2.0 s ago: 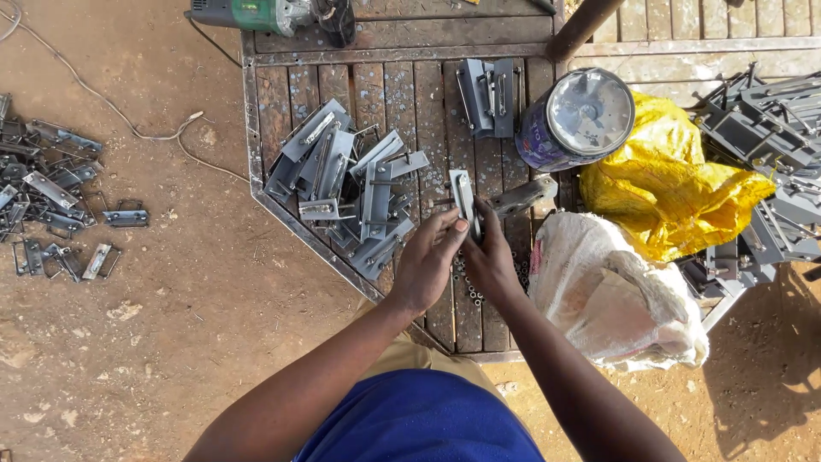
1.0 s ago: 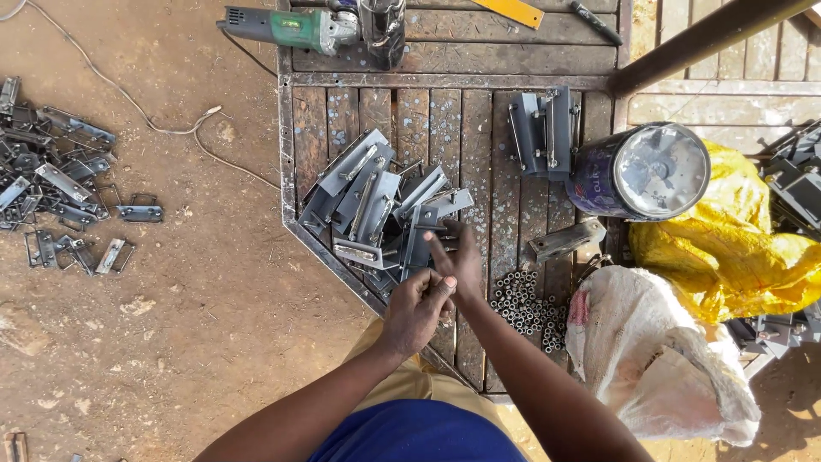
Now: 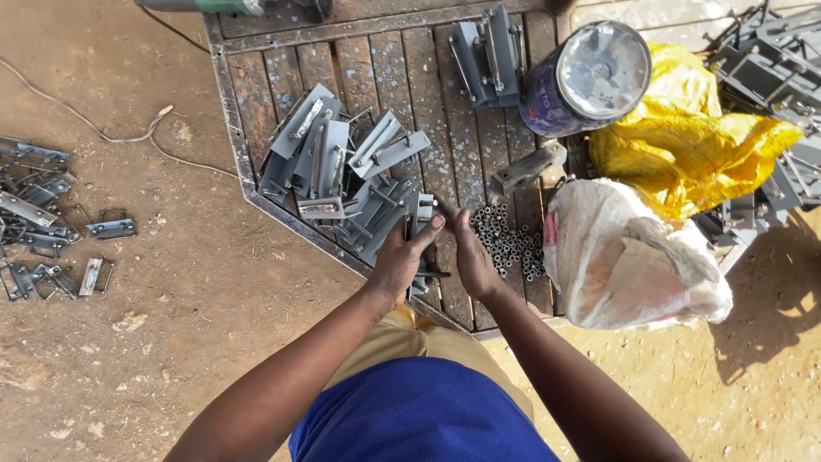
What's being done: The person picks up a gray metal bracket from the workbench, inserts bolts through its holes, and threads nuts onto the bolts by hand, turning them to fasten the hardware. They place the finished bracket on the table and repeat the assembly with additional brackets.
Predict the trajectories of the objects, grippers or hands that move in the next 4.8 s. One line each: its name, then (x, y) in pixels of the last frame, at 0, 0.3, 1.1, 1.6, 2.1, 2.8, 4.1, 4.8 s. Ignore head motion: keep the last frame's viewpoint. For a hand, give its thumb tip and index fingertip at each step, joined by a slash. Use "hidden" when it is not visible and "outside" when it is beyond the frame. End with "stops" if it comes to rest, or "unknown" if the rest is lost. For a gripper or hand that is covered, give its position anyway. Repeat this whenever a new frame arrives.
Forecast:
gray metal bracket with bolts: (421, 237) (421, 277) (423, 290) (440, 294) (453, 301) (442, 311) (426, 308) (427, 316)
small steel nut: hidden hidden hidden hidden (507, 279) (495, 312) (466, 327) (474, 339)
left hand: (439, 217)/(428, 226) (445, 259)/(433, 266) (446, 272)/(435, 283) (464, 281)/(454, 286) (475, 297)/(469, 297) (467, 308)/(458, 311) (456, 319)/(447, 319) (458, 334)/(454, 327)
right hand: (466, 214)/(438, 193) (515, 246)/(515, 226) (517, 247)/(513, 241) (531, 248)/(523, 245) (510, 280)/(496, 267) (498, 318)/(491, 293) (471, 333)/(468, 326) (470, 350)/(480, 331)

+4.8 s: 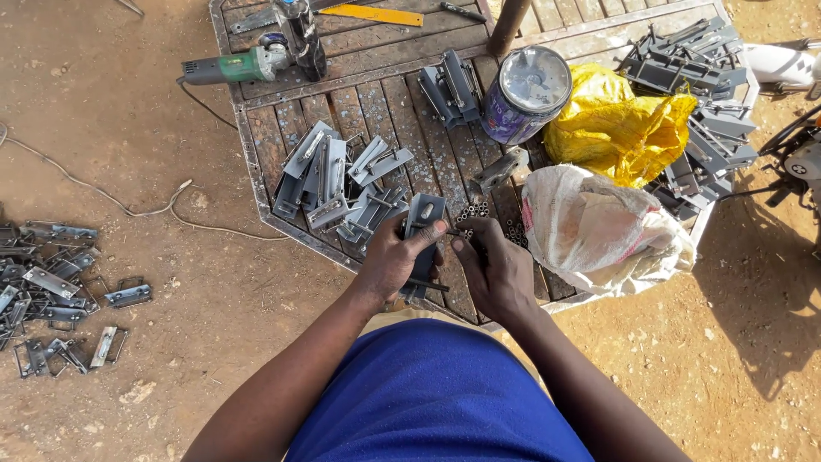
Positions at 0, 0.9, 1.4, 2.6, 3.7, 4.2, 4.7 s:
gray metal bracket with bolts: (422, 245) (433, 243) (430, 241) (421, 232) stops
small steel nut: (458, 234) (471, 224) (467, 224) (445, 200) (446, 197) (456, 198) (454, 201)
left hand: (442, 220)/(441, 228) (459, 224)/(461, 225) (454, 214)/(453, 222) (445, 251)/(421, 215) (446, 250)/(420, 208) (450, 254)/(427, 199) (446, 258)/(424, 198)
right hand: (455, 243)/(461, 227) (474, 224)/(462, 249) (477, 235)/(475, 228) (468, 250)/(449, 240) (468, 248)/(461, 257) (465, 242)/(464, 270) (474, 254)/(459, 259)

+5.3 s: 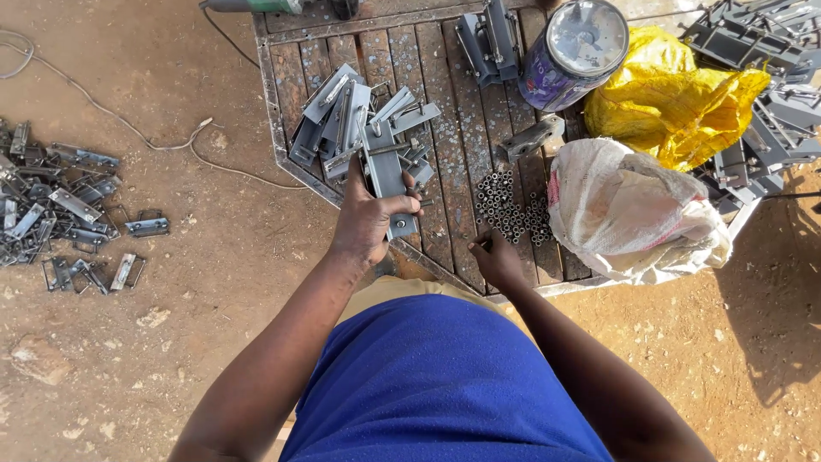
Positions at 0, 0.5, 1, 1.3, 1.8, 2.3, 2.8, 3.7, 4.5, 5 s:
gray metal bracket with bolts: (389, 180) (365, 220) (387, 222) (402, 213) (423, 205) (433, 200) (435, 193) (445, 205) (447, 208) (446, 213)
small steel nut: (413, 144) (391, 187) (415, 190) (430, 181) (457, 174) (469, 171) (466, 162) (481, 175) (483, 177) (478, 183)
small steel nut: hidden hidden (467, 227) (448, 243) (464, 238) (472, 232) (475, 227) (480, 239) (486, 240) (476, 239)
left hand: (419, 204)/(387, 155) (394, 247)/(362, 195) (414, 249)/(384, 192) (426, 241)/(400, 186) (447, 234)/(425, 174) (454, 232)/(436, 177) (459, 228)/(442, 168) (468, 242)/(455, 190) (473, 242)/(455, 194) (476, 236)/(456, 200)
right hand: (470, 246)/(476, 244) (479, 257)/(484, 254) (464, 228)/(471, 224) (449, 256)/(446, 236) (467, 240)/(461, 239) (472, 228)/(465, 222) (478, 232)/(479, 224) (487, 223)/(475, 249) (494, 247)/(492, 235) (479, 238)/(478, 234)

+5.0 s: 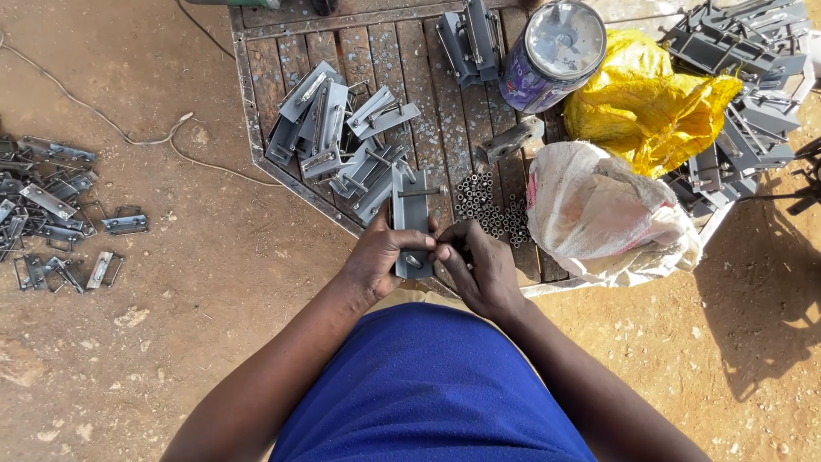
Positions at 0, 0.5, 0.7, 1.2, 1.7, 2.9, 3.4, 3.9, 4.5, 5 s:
gray metal bracket with bolts: (410, 221) (394, 214) (395, 204) (399, 226) (395, 226) (419, 227) (424, 230) (426, 235) (435, 236) (436, 239)
small steel nut: (443, 190) (420, 186) (425, 181) hidden hidden hidden hidden hidden hidden hidden
small steel nut: (439, 248) (423, 231) (421, 226) hidden hidden hidden hidden hidden hidden hidden
left hand: (440, 244)/(421, 207) (421, 238)/(398, 197) (419, 235)/(398, 179) (382, 194)/(396, 187) (365, 185)/(363, 190) (407, 175)/(412, 181) (411, 175)/(420, 178) (417, 180)/(425, 180) (428, 181)/(440, 180) (428, 184)/(440, 183)
right hand: (441, 247)/(441, 242) (426, 229)/(429, 261) (426, 230)/(423, 259) (490, 238)/(498, 229) (487, 222)/(495, 218) (452, 166)/(466, 212) (471, 166)/(457, 200) (474, 178)/(463, 213) (497, 183)/(467, 207) (478, 201)/(482, 195)

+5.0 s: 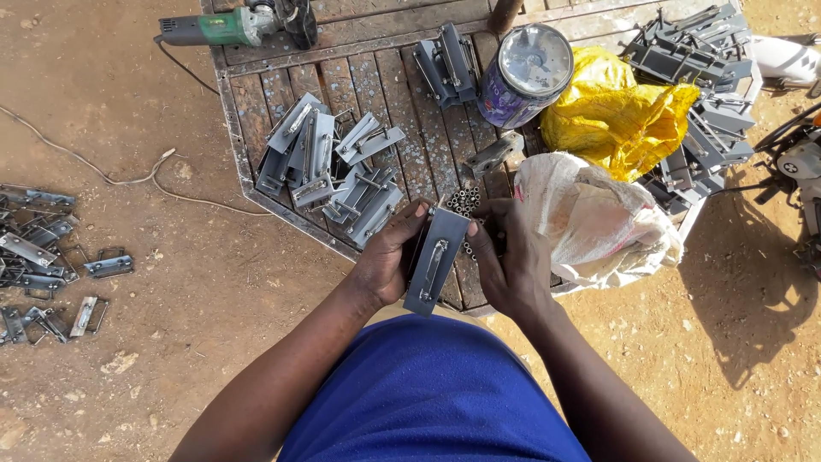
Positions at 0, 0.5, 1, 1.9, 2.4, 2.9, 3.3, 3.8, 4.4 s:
gray metal bracket with bolts: (436, 261) (435, 259) (418, 230) (414, 216) (423, 204) (417, 205) (419, 208) (413, 206) (422, 209)
small steel nut: hidden hidden (474, 242) (441, 260) (447, 250) (444, 252) (441, 257) hidden hidden
left hand: (425, 209)/(436, 207) (423, 206)/(434, 204) (404, 202)/(406, 198) (415, 186)/(404, 171) (433, 173)/(416, 154) (424, 172)/(414, 163) (422, 179)/(410, 169) (423, 176)/(408, 160) (428, 176)/(410, 159)
right hand: (475, 223)/(478, 216) (493, 205)/(459, 256) (475, 250)/(462, 229) (439, 268)/(440, 254) (445, 248)/(444, 256) (444, 265)/(443, 248) (442, 263)/(437, 252) (439, 252)/(435, 262) (448, 248)/(437, 270)

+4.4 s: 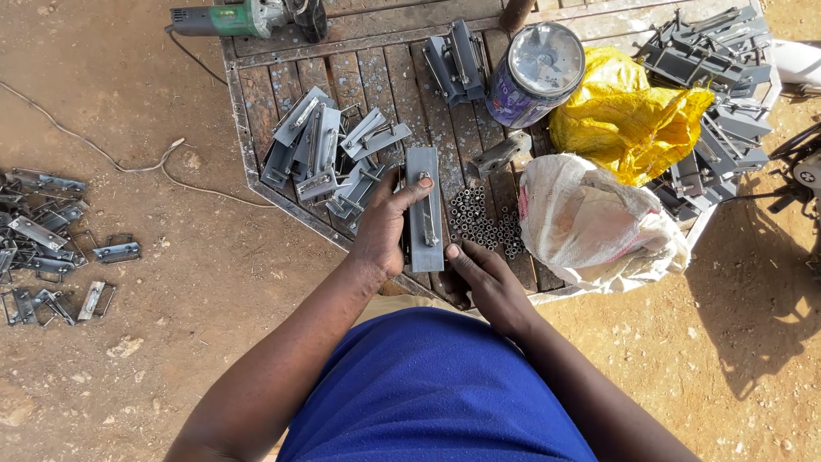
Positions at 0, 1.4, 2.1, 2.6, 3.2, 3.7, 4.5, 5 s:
gray metal bracket with bolts: (425, 209) (427, 210) (422, 211) (418, 213) (416, 215) (423, 214) (426, 214) (446, 211)
left hand: (432, 177)/(415, 159) (436, 179)/(419, 160) (429, 181)/(417, 164) (422, 183)/(414, 165) (424, 187)/(424, 188) (431, 186)/(430, 188) (437, 186)/(435, 178) (460, 180)/(444, 170)
right hand: (449, 249)/(438, 271) (449, 244)/(443, 274) (454, 245)/(442, 249) (441, 273)/(449, 240) (443, 265)/(445, 259) (449, 249)/(451, 279) (453, 244)/(459, 272) (435, 236)/(459, 201)

